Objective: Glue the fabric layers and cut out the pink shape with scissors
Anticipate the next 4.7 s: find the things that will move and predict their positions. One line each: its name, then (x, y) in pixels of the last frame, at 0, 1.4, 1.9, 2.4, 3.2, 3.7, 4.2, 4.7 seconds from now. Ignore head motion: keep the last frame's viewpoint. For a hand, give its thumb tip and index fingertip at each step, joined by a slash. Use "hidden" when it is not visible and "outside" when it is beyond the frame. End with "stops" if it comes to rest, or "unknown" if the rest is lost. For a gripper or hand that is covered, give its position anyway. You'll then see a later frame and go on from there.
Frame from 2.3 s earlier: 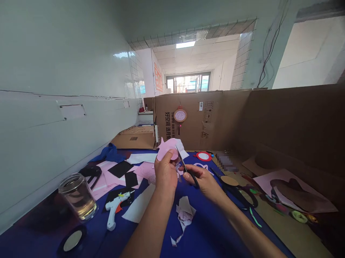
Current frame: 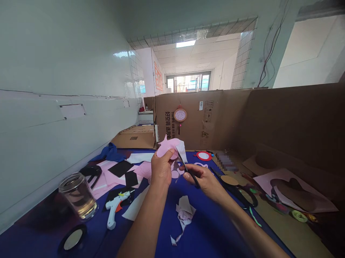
pink and white layered fabric piece: (171, 148) (174, 149) (174, 149) (175, 151) (175, 154) stops
left hand: (175, 149)/(168, 146) (178, 151)/(172, 147) (179, 151)/(172, 149) (172, 148)/(170, 148) (179, 153)/(173, 149) stops

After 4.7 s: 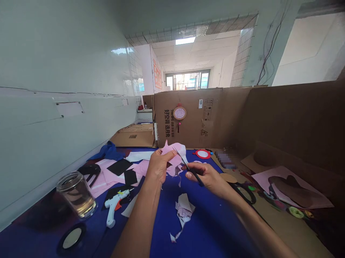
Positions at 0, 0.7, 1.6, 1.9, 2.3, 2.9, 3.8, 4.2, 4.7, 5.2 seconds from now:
pink and white layered fabric piece: (175, 153) (176, 153) (176, 153) (177, 155) (177, 163) stops
left hand: (180, 151)/(173, 148) (181, 152)/(175, 149) (181, 152)/(175, 149) (178, 151)/(173, 149) (182, 160)/(176, 159) (185, 160)/(180, 158) (183, 157)/(178, 157) stops
right hand: (184, 174)/(181, 173) (183, 174)/(182, 174) (183, 173)/(180, 172) (189, 172)/(185, 174) (192, 180)/(188, 180) (191, 179)/(186, 176) (188, 177)/(187, 178) (189, 173)/(191, 178) (190, 175)/(188, 177) (188, 178)/(191, 178)

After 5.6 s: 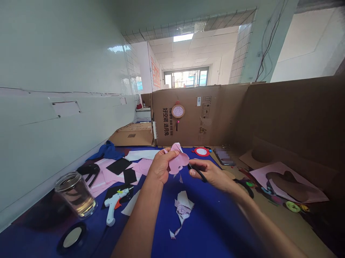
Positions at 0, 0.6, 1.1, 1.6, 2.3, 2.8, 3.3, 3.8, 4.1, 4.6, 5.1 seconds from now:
right hand: (187, 174)/(187, 175) (187, 173)/(185, 173) (188, 170)/(185, 172) (187, 169)/(184, 171) (188, 169)/(187, 173) (185, 170)/(189, 174) (185, 169)/(190, 176) (187, 167)/(191, 176) stops

